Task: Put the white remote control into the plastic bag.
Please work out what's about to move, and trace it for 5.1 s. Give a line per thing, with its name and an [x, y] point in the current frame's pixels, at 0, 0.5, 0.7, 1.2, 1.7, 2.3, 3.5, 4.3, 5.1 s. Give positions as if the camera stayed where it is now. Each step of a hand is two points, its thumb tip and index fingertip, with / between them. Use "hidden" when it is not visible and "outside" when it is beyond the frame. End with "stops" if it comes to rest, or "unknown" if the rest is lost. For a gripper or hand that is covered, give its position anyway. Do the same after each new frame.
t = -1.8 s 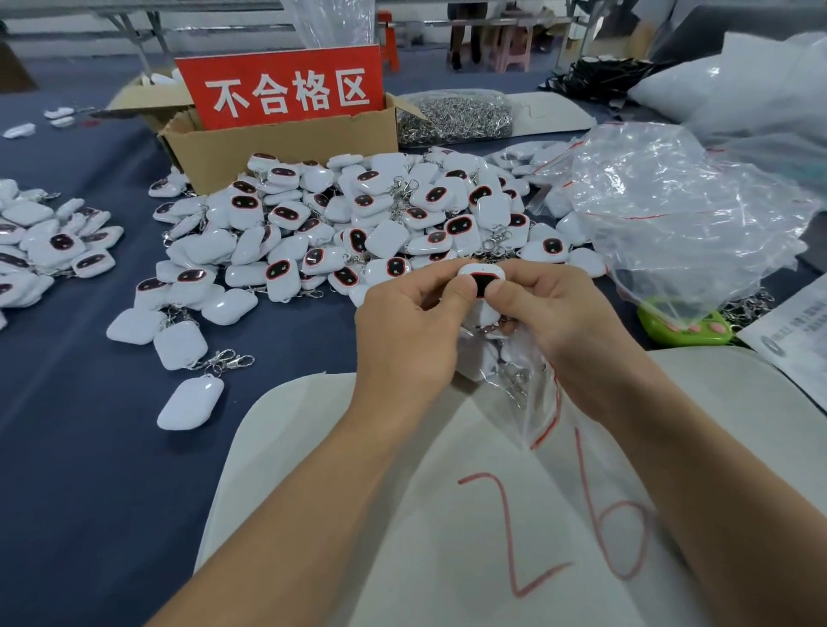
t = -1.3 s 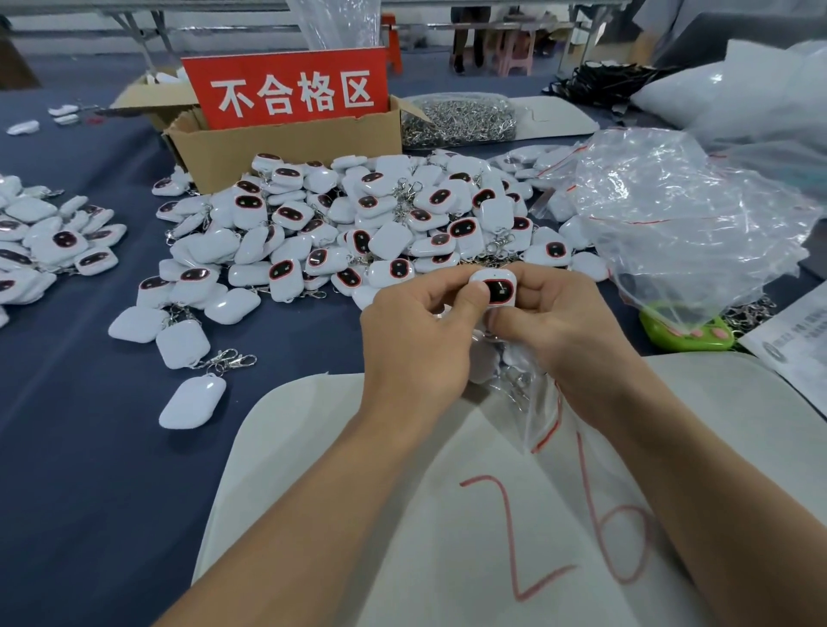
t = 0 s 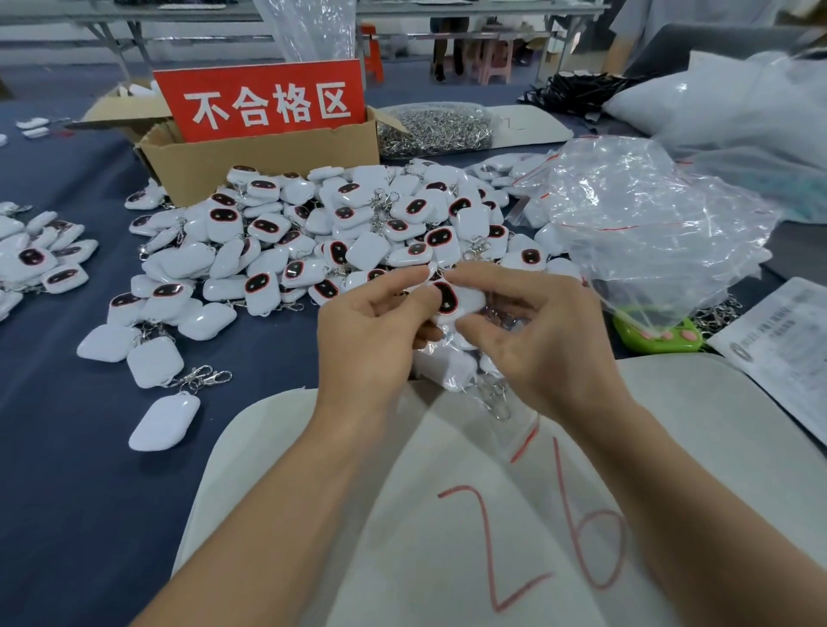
clear zip bag filled with white remotes: [473, 372] [478, 337] [475, 337] [456, 309] [441, 314] [486, 381] stops
white keychain remote control: [452, 300] [514, 277] [536, 277] [495, 297] hidden hidden hidden hidden hidden
white keychain remote control: hidden [373, 317] [373, 317] [373, 317] [373, 317] [376, 314] [481, 283] [459, 311] [464, 312]
left hand: [430, 287]/[436, 275] [561, 412]/[488, 401] [520, 402]/[482, 413] [477, 319]/[468, 356] [503, 325]/[494, 362] [374, 310]/[377, 295] [462, 291]/[453, 269] [446, 297]/[457, 293] [450, 303]/[458, 300]
right hand: [465, 316]/[449, 270] [527, 251]/[525, 255] [548, 245]/[543, 259] [487, 308]/[479, 318] [491, 349]/[518, 360] [512, 283]/[489, 254] [487, 275]/[446, 282] [454, 309]/[437, 330] [462, 313]/[443, 343]

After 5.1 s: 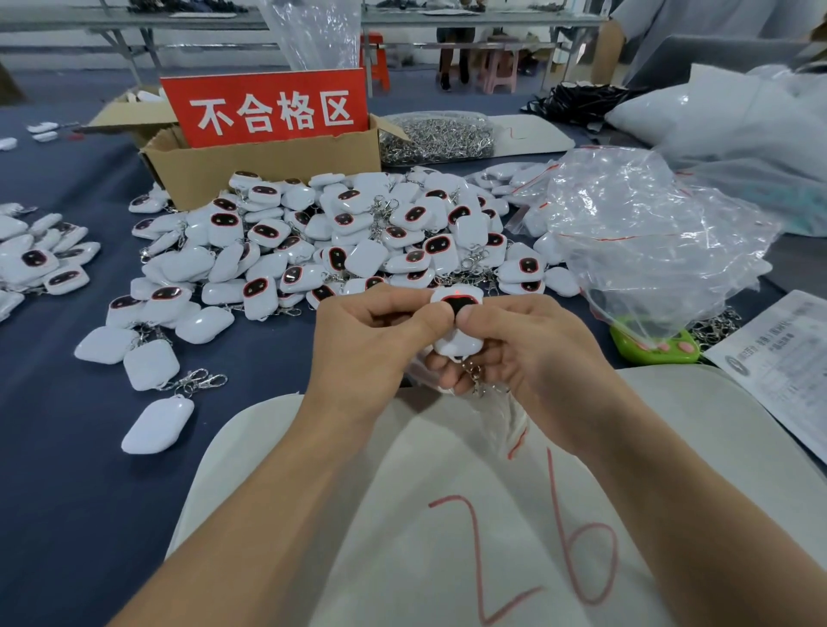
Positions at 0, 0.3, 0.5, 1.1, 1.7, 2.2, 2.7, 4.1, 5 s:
clear zip bag filled with white remotes: [476, 394] [476, 394] [476, 394] [476, 394] [476, 394] [476, 394] [476, 394] [440, 316] [380, 334]
white keychain remote control: [457, 321] [458, 320] [455, 321] [455, 309] [464, 304] [460, 296] [468, 303] hidden hidden
left hand: [444, 311]/[452, 308] [448, 310]/[454, 302] [453, 316]/[451, 307] [451, 311]/[452, 276] [457, 318]/[451, 277] [438, 322]/[438, 262] [446, 320]/[447, 278] [393, 286]/[408, 308] [475, 338]/[466, 353]
right hand: [456, 321]/[437, 351] [458, 318]/[431, 339] [450, 335]/[432, 353] [442, 338]/[439, 349] [479, 309]/[462, 284] [472, 316]/[470, 275] [474, 331]/[472, 304] [548, 244]/[532, 256] [509, 289]/[508, 288]

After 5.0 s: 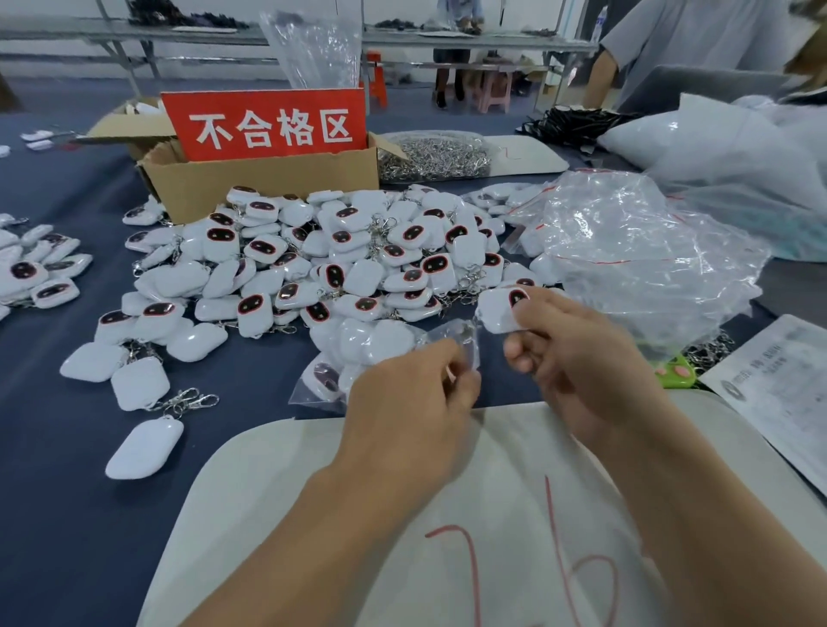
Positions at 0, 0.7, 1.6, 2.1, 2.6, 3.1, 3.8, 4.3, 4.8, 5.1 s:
clear zip bag filled with white remotes: [377, 356] [386, 367] [386, 367] [386, 367] [386, 367] [386, 367] [367, 352] [378, 352] [404, 352] [428, 329]
white keychain remote control: [504, 309] [465, 342] [453, 338] [461, 332] [467, 337] [451, 313] hidden hidden hidden hidden
left hand: [473, 361]/[463, 375] [445, 332]/[453, 312] [448, 332]/[464, 312] [455, 327]/[465, 308] [457, 349]/[452, 287] [400, 296]/[424, 314] [457, 342]/[452, 368] [482, 397]/[468, 383] [443, 353]/[445, 356] [372, 288]/[371, 291]
right hand: [507, 311]/[506, 310] [466, 344]/[457, 338] [457, 355]/[444, 339] [454, 357]/[446, 322] [481, 344]/[460, 322] [469, 320]/[454, 300] [461, 344]/[466, 379] [468, 376]/[474, 388] [471, 364]/[461, 334] [505, 300]/[505, 293]

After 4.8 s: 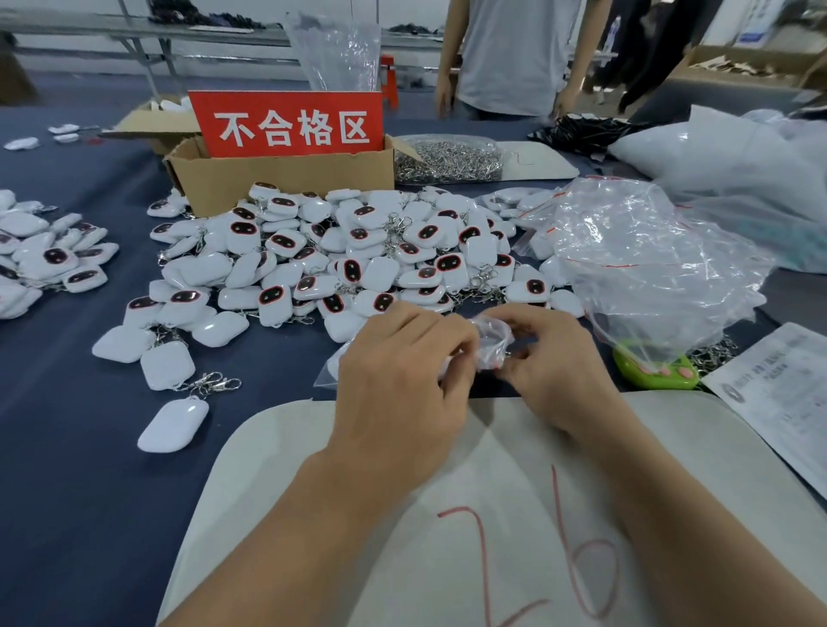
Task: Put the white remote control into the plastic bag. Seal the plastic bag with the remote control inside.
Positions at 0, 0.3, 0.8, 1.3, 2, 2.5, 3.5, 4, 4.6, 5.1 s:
clear zip bag filled with white remotes: [420, 344] [447, 319] [453, 327] [450, 339] [458, 349] [464, 360] [447, 353] [443, 350] [452, 344] [656, 285]
left hand: [458, 345]/[460, 347] [396, 279]/[396, 281] [399, 254]/[407, 273] [394, 281]/[403, 304] [442, 305]/[447, 297] [474, 321]/[475, 314] [394, 271]/[429, 309] [385, 265]/[427, 303] [430, 267]/[442, 289] [544, 344]/[550, 290]
right hand: [481, 359]/[473, 330] [518, 296]/[519, 290] [528, 282]/[519, 283] [520, 293]/[530, 317] [488, 314]/[490, 326] [459, 326]/[473, 328] [497, 313]/[489, 329] [493, 314]/[478, 330] [456, 334]/[431, 304] [695, 253]/[700, 272]

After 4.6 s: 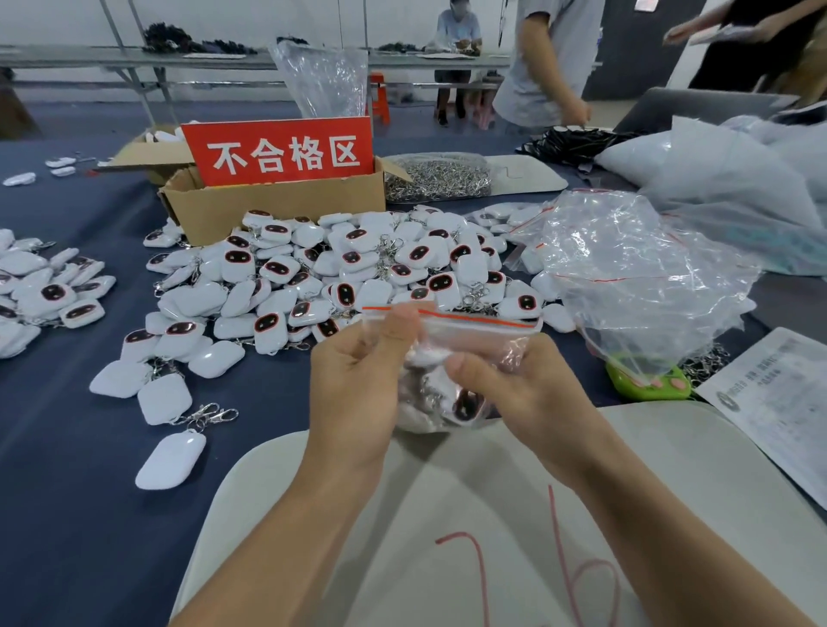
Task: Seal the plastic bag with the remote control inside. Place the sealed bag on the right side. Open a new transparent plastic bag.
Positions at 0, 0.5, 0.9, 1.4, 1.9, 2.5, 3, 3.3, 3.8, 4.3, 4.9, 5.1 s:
clear zip bag filled with white remotes: [445, 368] [642, 300] [678, 292] [650, 299] [680, 311] stops
empty clear zip bag: [653, 310] [653, 310] [653, 310] [631, 275] [482, 289] [363, 334] [358, 354] [319, 391] [255, 394] [216, 412] stops
white keychain remote control: [521, 305] [521, 305] [521, 305] [521, 305] [521, 305] [521, 305] [521, 305] [521, 305] [521, 305] [483, 351] [438, 376] [426, 365]
left hand: [418, 297]/[431, 316] [535, 364]/[539, 310] [564, 299]/[590, 239] [570, 263]/[566, 259] [448, 317]/[478, 335] [392, 396]/[399, 396] [370, 378]/[368, 368] [429, 465]/[492, 361] [362, 410]/[368, 331] [390, 424]/[402, 350] [448, 395]/[458, 353] [418, 364]/[418, 350]
right hand: [448, 358]/[422, 331] [679, 268]/[684, 288] [700, 257]/[714, 253] [703, 245]/[722, 228] [463, 314]/[473, 318] [405, 365]/[406, 385] [447, 360]/[431, 371] [452, 385]/[443, 395] [501, 339]/[510, 288] [475, 360]/[473, 333] [440, 333]/[459, 351] [437, 345]/[448, 355]

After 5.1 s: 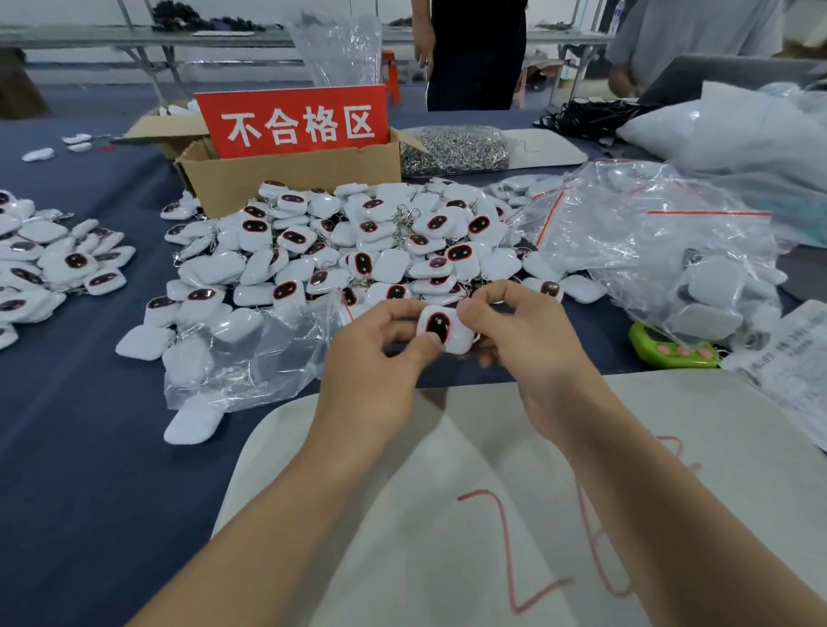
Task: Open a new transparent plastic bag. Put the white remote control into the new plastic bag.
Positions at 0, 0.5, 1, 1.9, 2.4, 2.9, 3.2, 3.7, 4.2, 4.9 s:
empty clear zip bag: [256, 353] [256, 353] [256, 353] [256, 353] [256, 353] [256, 353] [256, 353] [256, 353] [256, 353] [284, 351]
white keychain remote control: [446, 330] [442, 337] [445, 339] [448, 336] [456, 325] [454, 326] [436, 323] [433, 330] [464, 301] [418, 335]
left hand: [439, 327]/[439, 313] [431, 320]/[442, 297] [433, 326]/[456, 308] [438, 329]/[453, 312] [447, 343]/[456, 314] [454, 340]/[450, 311] [433, 345]/[434, 289] [434, 324]/[451, 304] [380, 334]/[371, 238] [409, 390]/[377, 249]
right hand: [457, 310]/[468, 318] [443, 325]/[431, 332] [450, 331]/[442, 338] [449, 360]/[436, 334] [464, 331]/[447, 309] [467, 335]/[445, 312] [455, 332]/[445, 313] [454, 331]/[445, 304] [475, 293]/[464, 322] [420, 323]/[434, 348]

